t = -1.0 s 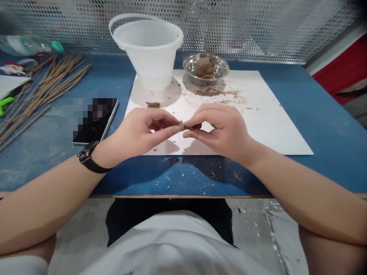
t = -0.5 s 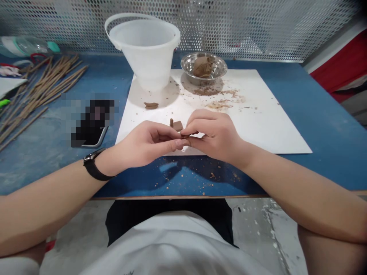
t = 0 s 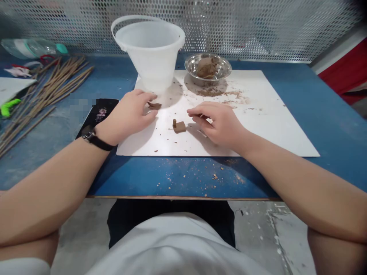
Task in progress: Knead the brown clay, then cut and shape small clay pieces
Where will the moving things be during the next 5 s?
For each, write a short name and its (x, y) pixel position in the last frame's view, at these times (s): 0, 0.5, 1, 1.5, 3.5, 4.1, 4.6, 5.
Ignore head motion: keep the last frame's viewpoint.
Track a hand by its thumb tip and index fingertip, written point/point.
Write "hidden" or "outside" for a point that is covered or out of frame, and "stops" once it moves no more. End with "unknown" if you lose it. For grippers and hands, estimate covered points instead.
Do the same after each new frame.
small brown clay roll: (199, 116) (196, 116) (187, 124) (200, 105) hidden (147, 113) hidden hidden
flat brown clay scrap: (154, 105) (174, 116) (172, 123) (160, 108) hidden hidden hidden hidden
left hand: (157, 110)/(158, 104) (174, 121)/(172, 116) (183, 132)/(184, 123) (165, 112)/(164, 111) (129, 96)/(173, 80) (115, 69)/(162, 82) (127, 70)/(158, 82) (128, 74)/(152, 84)
right hand: (194, 118)/(186, 118) (185, 122)/(184, 112) (183, 128)/(179, 129) (194, 106)/(195, 105) (96, 122)/(115, 54) (175, 125)/(142, 109) (232, 134)/(229, 115) (219, 118)/(214, 98)

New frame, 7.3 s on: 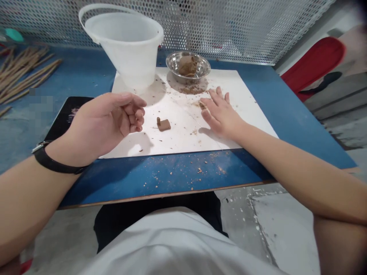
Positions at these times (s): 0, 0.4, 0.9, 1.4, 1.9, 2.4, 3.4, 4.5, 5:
small brown clay roll: hidden hidden hidden hidden (201, 102) (209, 113) (227, 139) hidden (218, 126)
left hand: (135, 96)/(144, 106) (145, 104)/(148, 112) (145, 105)/(148, 113) (145, 106)/(149, 115) (148, 112)/(153, 119) (149, 112)/(154, 119) (152, 115)/(155, 122) (150, 113)/(153, 122) (148, 112)/(152, 120)
right hand: (201, 114)/(197, 97) (201, 127)/(195, 108) (207, 143)/(201, 115) (195, 120)/(192, 98) (200, 107)/(196, 90) (211, 155)/(211, 122) (231, 168)/(233, 131) (205, 121)/(204, 97) (194, 96)/(196, 85)

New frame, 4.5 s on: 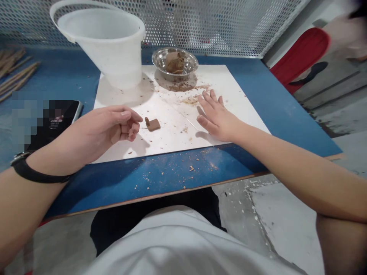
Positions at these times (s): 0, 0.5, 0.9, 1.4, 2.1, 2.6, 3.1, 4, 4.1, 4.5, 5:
small brown clay roll: hidden (209, 122) (209, 122) (209, 122) (158, 132) (152, 132) (156, 131) stops
left hand: (136, 114)/(140, 123) (133, 113)/(138, 121) (136, 114)/(139, 123) (135, 114)/(137, 122) (150, 136)/(149, 123) (153, 138)/(150, 131) (156, 135)/(154, 134) (155, 134)/(156, 129) (155, 133)/(156, 129) (156, 133)/(156, 129) (157, 134)/(155, 126)
right hand: (195, 118)/(194, 94) (182, 94)/(185, 82) (189, 119)/(189, 98) (194, 102)/(194, 104) (158, 137)/(156, 132) (154, 137)/(151, 135) (158, 134)/(155, 136) stops

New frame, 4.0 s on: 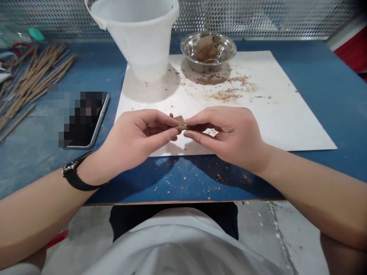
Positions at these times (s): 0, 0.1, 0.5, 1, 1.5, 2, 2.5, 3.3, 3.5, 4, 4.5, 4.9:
small brown clay roll: (182, 128) (182, 128) (182, 128) (181, 128) (183, 129) (182, 129) (183, 127) (177, 129) (170, 131) (171, 136) stops
thin clear cutting stick: (224, 122) (224, 122) (224, 122) (224, 122) (224, 122) (224, 122) (224, 122) (224, 122) (224, 122) (212, 116) (206, 110) (203, 112)
left hand: (181, 132)/(182, 127) (181, 132)/(182, 127) (182, 132)/(182, 127) (183, 133)/(180, 123) (183, 133)/(182, 128) (181, 134)/(182, 127) (181, 132)/(179, 126) (179, 134)/(179, 130) (172, 135)/(170, 136) (174, 140)/(168, 140) (166, 125)/(163, 121) (169, 124)/(165, 123)
right hand: (186, 132)/(180, 132) (186, 132)/(180, 132) (184, 132)/(181, 131) (186, 131)/(182, 133) (185, 133)/(179, 133) (184, 134)/(179, 132) (186, 134)/(182, 126) (191, 127)/(196, 121) (213, 114)/(223, 121) (225, 124)/(226, 129) (220, 122)/(221, 127) (220, 121)/(220, 128)

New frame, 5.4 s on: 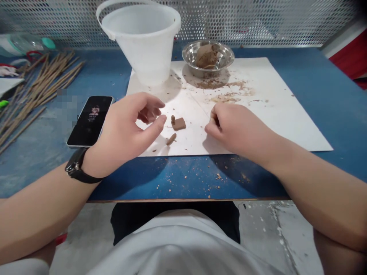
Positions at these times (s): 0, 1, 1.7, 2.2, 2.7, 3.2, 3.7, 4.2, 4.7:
small brown clay roll: (171, 139) (171, 139) (171, 139) (171, 139) (171, 139) (172, 137) (170, 133) (173, 125) (169, 125)
thin clear cutting stick: (201, 110) (171, 143) (171, 142) (174, 139) (175, 140) (182, 128) (192, 112) (198, 110) hidden
left hand: (166, 119)/(165, 112) (163, 137)/(166, 146) (164, 140)/(168, 144) (165, 130)/(169, 136) (168, 131)/(172, 137) (174, 140)/(169, 139) (179, 135)/(173, 138) (182, 125)/(177, 122) (178, 124)/(174, 122)
right hand: (211, 125)/(211, 129) (189, 155)/(176, 149) (189, 156)/(178, 152) (192, 147)/(179, 140) (192, 147)/(185, 146) (191, 145)/(182, 142) (205, 123)/(190, 119) (206, 112)/(201, 109) (173, 131)/(165, 121)

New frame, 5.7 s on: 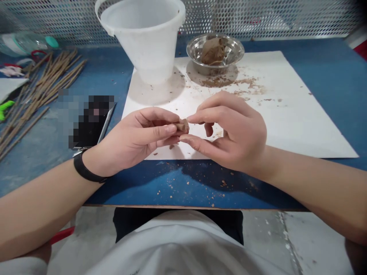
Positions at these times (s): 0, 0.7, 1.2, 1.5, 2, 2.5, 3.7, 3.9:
small brown clay roll: (180, 127) (183, 131) (176, 125) (175, 121) (179, 117) (184, 125) stops
left hand: (182, 130)/(178, 123) (184, 133)/(181, 127) (181, 129)/(177, 122) (180, 125)/(176, 114) (183, 121)/(178, 102) (176, 124)/(174, 119) (179, 126)/(178, 120) (178, 125)/(177, 123)
right hand: (184, 134)/(184, 126) (187, 136)/(185, 133) (186, 125)/(188, 121) (179, 118)/(184, 112) (175, 122)/(171, 108) (188, 120)/(180, 117) (189, 120)/(182, 120) (188, 120)/(181, 120)

